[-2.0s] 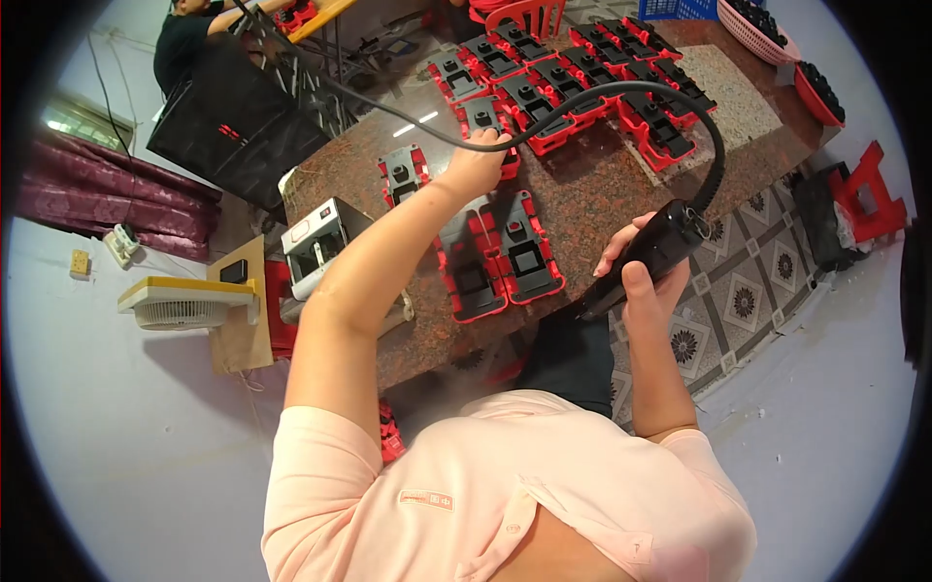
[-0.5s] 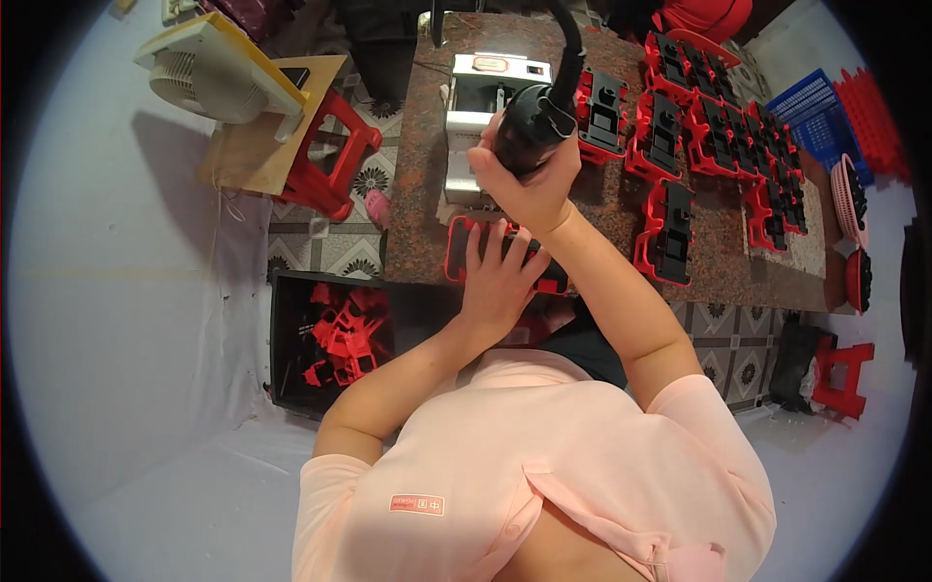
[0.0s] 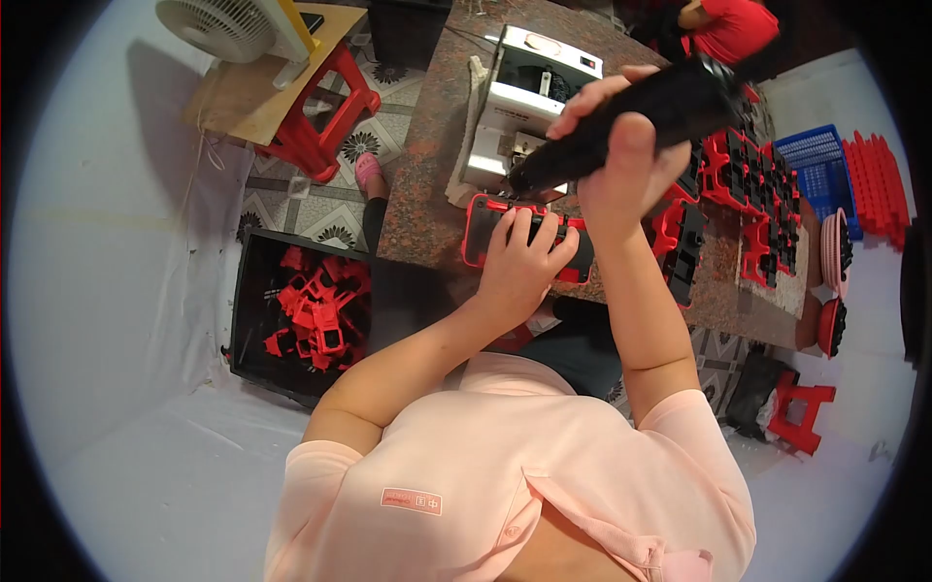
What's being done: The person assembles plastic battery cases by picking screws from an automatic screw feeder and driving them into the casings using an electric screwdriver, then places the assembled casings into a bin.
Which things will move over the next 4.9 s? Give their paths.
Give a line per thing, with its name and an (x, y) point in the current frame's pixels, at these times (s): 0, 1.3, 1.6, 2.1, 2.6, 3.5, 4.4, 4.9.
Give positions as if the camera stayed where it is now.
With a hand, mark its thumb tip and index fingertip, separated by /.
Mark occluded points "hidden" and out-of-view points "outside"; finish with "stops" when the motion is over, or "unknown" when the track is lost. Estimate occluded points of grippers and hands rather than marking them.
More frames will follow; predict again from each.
black electric screwdriver: (626, 125) (604, 130) (615, 131) (562, 212) (550, 209) (601, 103) (642, 162) (611, 140)
red and black battery case: (527, 240) (526, 237) (529, 237) (521, 229) (520, 230) (472, 229) (470, 229) (461, 234)
left hand: (546, 266)/(571, 235) (547, 261)/(571, 233) (548, 262)/(571, 235) (559, 253)/(574, 223) (558, 253)/(567, 219) (501, 261)/(517, 222) (496, 256)/(517, 218) (487, 264)/(503, 225)
right hand: (617, 112)/(621, 71) (571, 119)/(597, 89) (624, 103)/(614, 72) (529, 270)/(545, 140) (465, 251)/(503, 169) (573, 78)/(590, 75) (593, 160)/(618, 120) (563, 141)/(592, 97)

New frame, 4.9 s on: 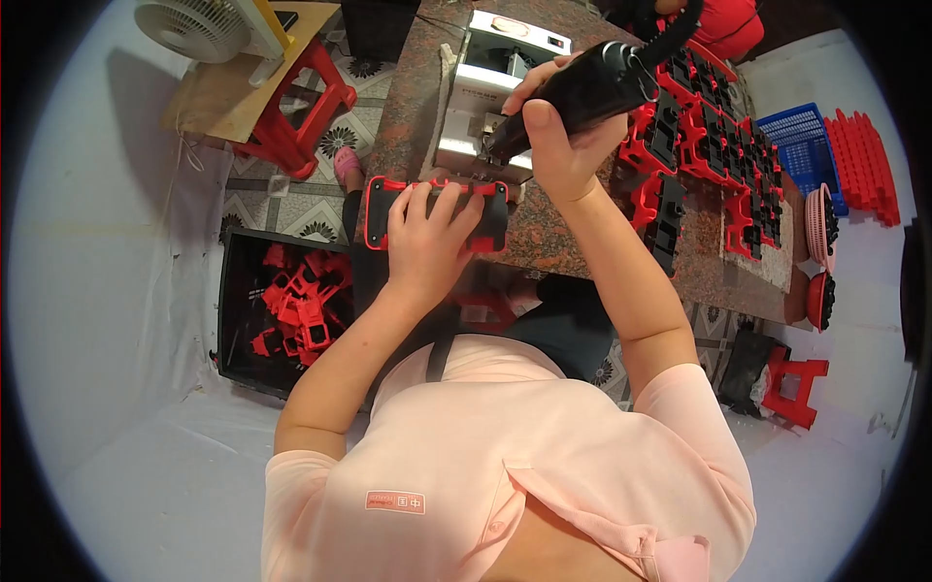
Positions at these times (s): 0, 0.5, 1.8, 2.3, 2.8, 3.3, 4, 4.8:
black electric screwdriver: (574, 99) (610, 159) (755, 216) (679, 129) (585, 97) (569, 96) (572, 92) (566, 182)
red and black battery case: (660, 220) (660, 220) (660, 220) (665, 232) (493, 216) (513, 216) (500, 213) (505, 223)
left hand: (463, 241)/(476, 200) (446, 233)/(458, 193) (442, 257)/(444, 210) (630, 271)/(634, 259) (442, 222)/(463, 208) (504, 239)/(516, 200) (516, 236)/(546, 215) (644, 514)/(673, 527)
right hand: (525, 102)/(552, 60) (608, 154)/(589, 109) (737, 202)/(749, 176) (649, 118)/(661, 86) (516, 100)/(569, 70) (507, 97)/(555, 65) (526, 85)/(550, 49) (668, 97)/(627, 103)

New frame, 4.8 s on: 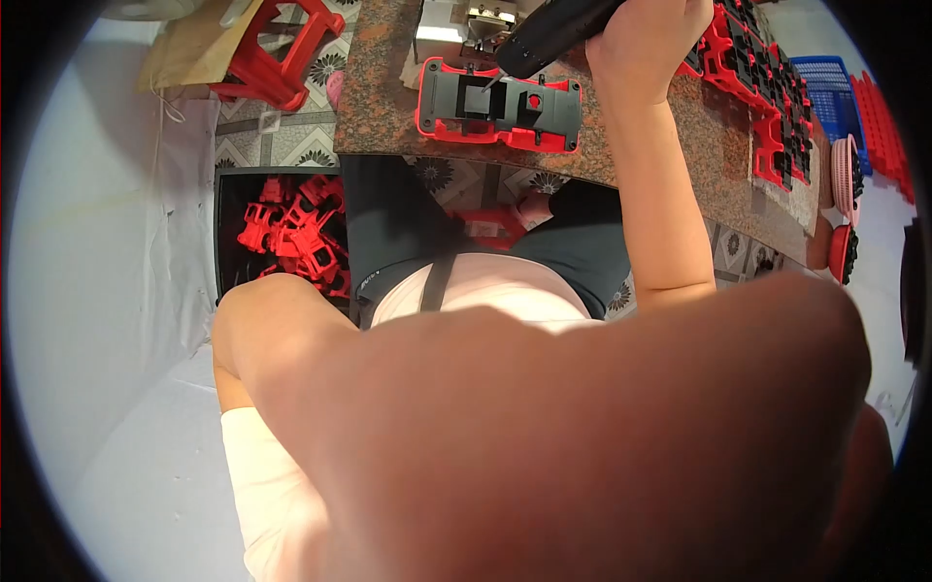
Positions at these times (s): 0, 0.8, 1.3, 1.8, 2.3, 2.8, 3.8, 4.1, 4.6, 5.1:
black electric screwdriver: (568, 23) (608, 19) (725, 20) outside outside outside outside outside outside outside
red and black battery case: (498, 109) (498, 109) (498, 109) (498, 109) (483, 102) (483, 100) (480, 97) (483, 96) (480, 101) (471, 96)
left hand: (686, 499)/(720, 521) (653, 505)/(679, 516) outside outside (523, 147)/(548, 102) (512, 141)/(543, 93) (511, 127)/(538, 90) (515, 134)/(545, 88) (519, 138)/(541, 95) (533, 104)/(524, 64)

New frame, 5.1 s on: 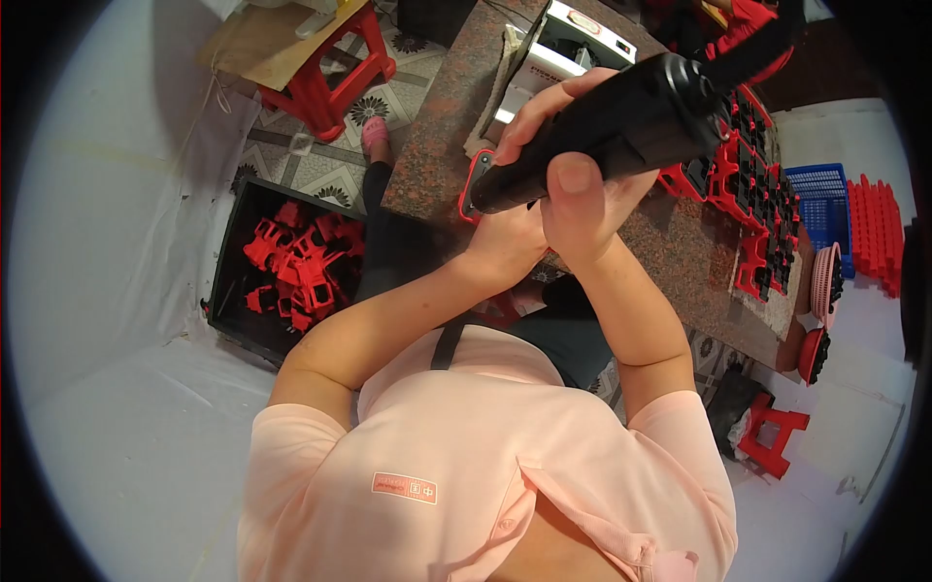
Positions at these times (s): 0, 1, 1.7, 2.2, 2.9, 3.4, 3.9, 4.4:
black electric screwdriver: (597, 137) (658, 87) (710, 140) (660, 110) (635, 69) (685, 171) (650, 172) (720, 220)
red and black battery case: (521, 198) (508, 198) (491, 192) (491, 191) (468, 190) (471, 185) (470, 182) hidden
left hand: (567, 215)/(570, 180) (521, 238)/(558, 198) (505, 225)/(540, 186) (506, 223)/(538, 184) (495, 220)/(518, 177) (492, 211)/(519, 170) (495, 212)/(522, 167) (323, 241)/(303, 199)
right hand: (561, 166)/(569, 72) (618, 63)/(649, 53) (699, 119)/(703, 93) (585, 112)/(633, 72) (596, 39)/(625, 34) (666, 172)/(668, 112) (585, 180)/(621, 115) (737, 222)/(729, 171)

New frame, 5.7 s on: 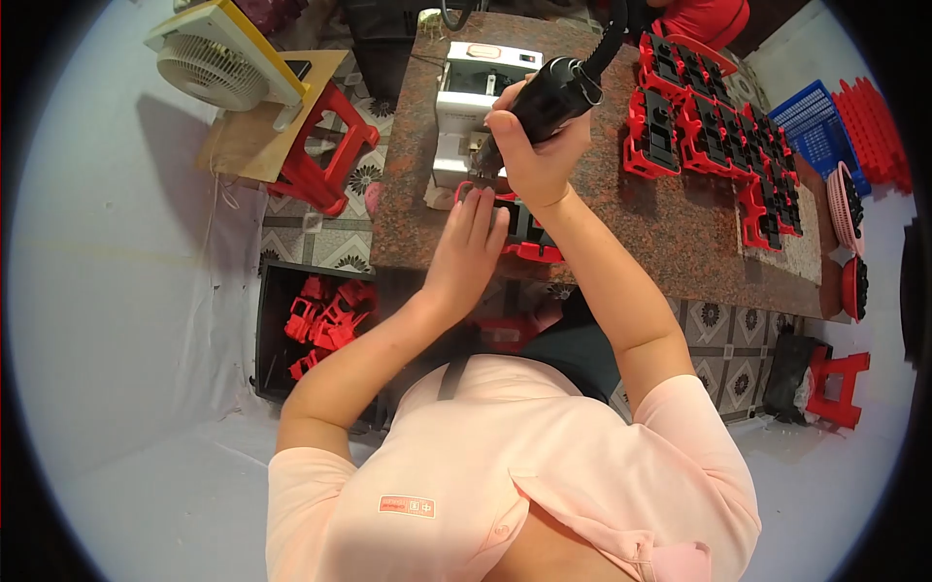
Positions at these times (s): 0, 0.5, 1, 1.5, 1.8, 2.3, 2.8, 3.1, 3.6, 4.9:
black electric screwdriver: (539, 111) (509, 82) (502, 99) (503, 110) (524, 86) (486, 91) (473, 148) (473, 146) (492, 139) (463, 164)
red and black battery case: (513, 226) (496, 223) (484, 221) (483, 214) (488, 216) (480, 227) (468, 230) (480, 230) (465, 231) (467, 227)
left hand: (484, 249)/(501, 210) (507, 232)/(517, 202) (514, 228)/(519, 200) (514, 230)/(517, 202) (513, 232)/(519, 197) (531, 264)/(539, 214) (538, 235)/(534, 211) (521, 216)/(525, 197) (532, 252)/(536, 212) (540, 251)/(538, 207)
right hand: (487, 109)/(528, 87) (474, 60)/(498, 54) (472, 83)/(491, 70) (470, 105)/(481, 91) (492, 78)/(508, 55) (459, 65)/(476, 63) (442, 165)/(457, 107) (447, 154)/(458, 111) (471, 113)/(487, 103) (406, 195)/(433, 142)

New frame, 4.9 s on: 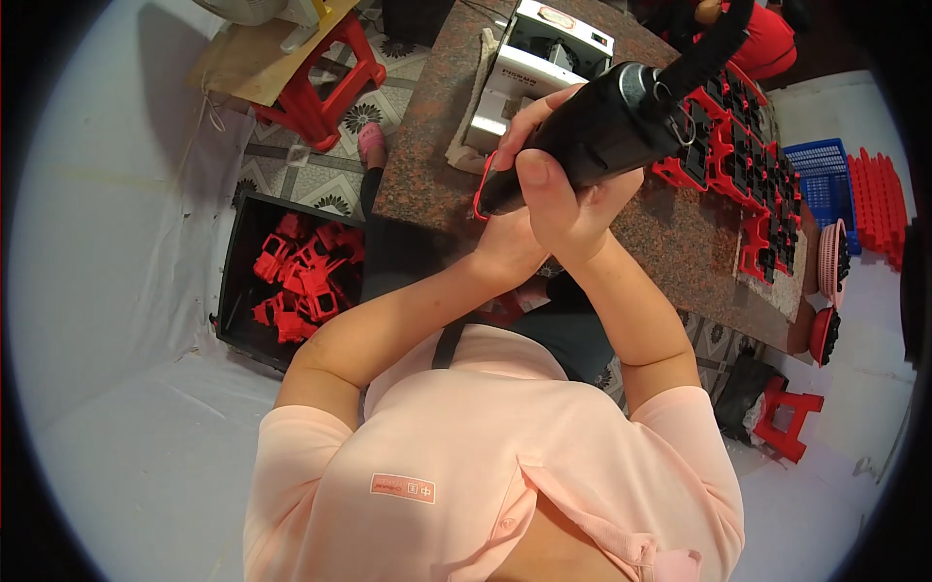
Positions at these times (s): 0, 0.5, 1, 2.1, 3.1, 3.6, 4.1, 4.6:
black electric screwdriver: (585, 141) (632, 81) (675, 98) (650, 93) (692, 191) (626, 165) (706, 197) (810, 309)
red and black battery case: (533, 204) (519, 206) (475, 198) (474, 191) (468, 189) (464, 188) (283, 249) hidden
red and black battery case: (689, 153) (689, 153) (689, 153) (689, 153) (689, 153) (689, 153) (703, 153) (717, 154)
left hand: (570, 237)/(581, 192) (531, 240)/(560, 195) (494, 228)/(508, 178) (497, 224)/(507, 173) (492, 218)/(502, 168) (490, 218)/(502, 169) (316, 250)/(289, 216) (691, 193)/(716, 177)
right hand: (511, 157)/(542, 100) (597, 59)/(626, 46) (673, 57)/(668, 57) (588, 84)/(626, 49) (683, 195)/(680, 131) (526, 194)/(583, 115) (697, 210)/(684, 152) (815, 308)/(824, 278)

